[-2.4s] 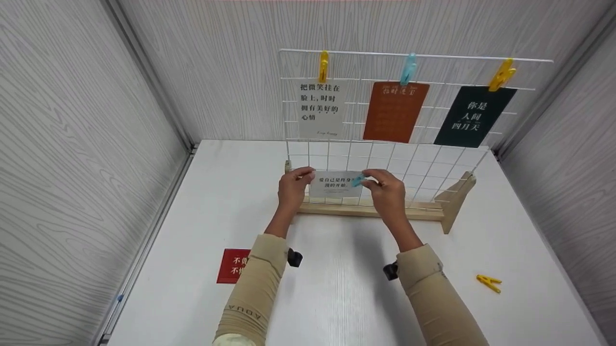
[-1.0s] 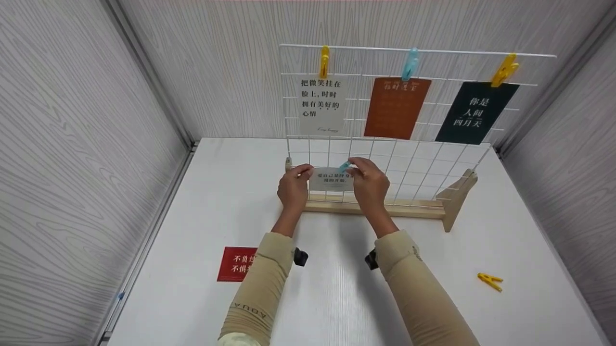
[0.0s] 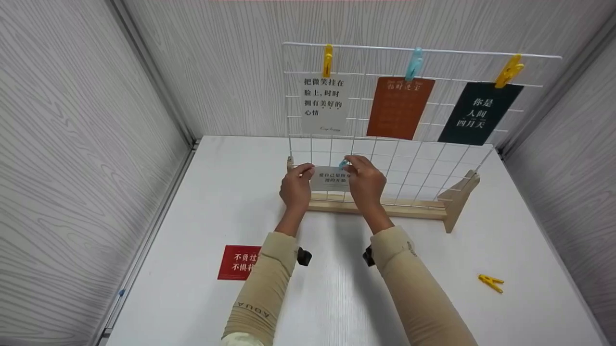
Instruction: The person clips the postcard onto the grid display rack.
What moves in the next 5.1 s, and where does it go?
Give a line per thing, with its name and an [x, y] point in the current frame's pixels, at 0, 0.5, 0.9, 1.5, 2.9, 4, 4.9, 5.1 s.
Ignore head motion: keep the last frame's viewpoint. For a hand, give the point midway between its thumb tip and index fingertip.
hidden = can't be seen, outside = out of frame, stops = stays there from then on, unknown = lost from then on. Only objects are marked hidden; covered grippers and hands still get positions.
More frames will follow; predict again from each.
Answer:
left hand: [309, 163] [309, 163] [308, 162] [307, 164] [279, 196] [228, 235] [230, 244] [230, 244]
right hand: [342, 156] [339, 155] [338, 156] [349, 158] [448, 219] [486, 269] [489, 283] [490, 283]

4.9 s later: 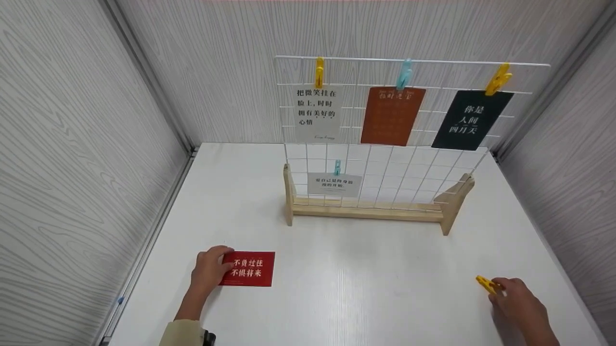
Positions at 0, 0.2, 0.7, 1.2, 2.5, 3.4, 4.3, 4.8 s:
red postcard with white text: [246, 268] [248, 268] [252, 272] [262, 264] [299, 256] [326, 250] [364, 238] [377, 227]
yellow clothespin: [487, 284] [487, 284] [486, 283] [484, 281] [455, 267] [441, 257] [429, 233] [427, 221]
left hand: [229, 251] [229, 251] [226, 248] [230, 248] [271, 238] [298, 232] [337, 220] [349, 211]
right hand: [487, 286] [487, 286] [486, 286] [483, 282] [455, 265] [439, 251] [423, 224] [423, 214]

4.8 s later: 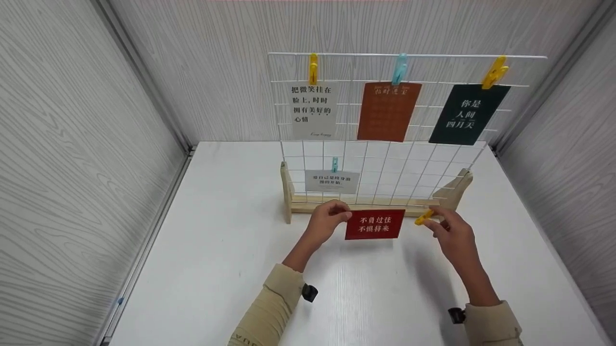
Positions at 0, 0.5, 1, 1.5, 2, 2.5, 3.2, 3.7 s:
red postcard with white text: [374, 224] [385, 214] [392, 205] [399, 199] [402, 190] [402, 187] stops
yellow clothespin: [424, 217] [420, 205] [416, 195] [419, 184] [419, 175] stops
left hand: [347, 208] [357, 199] [364, 190] [372, 183] [375, 175] stops
right hand: [422, 210] [418, 199] [413, 189] [418, 175] [418, 167] [417, 165] stops

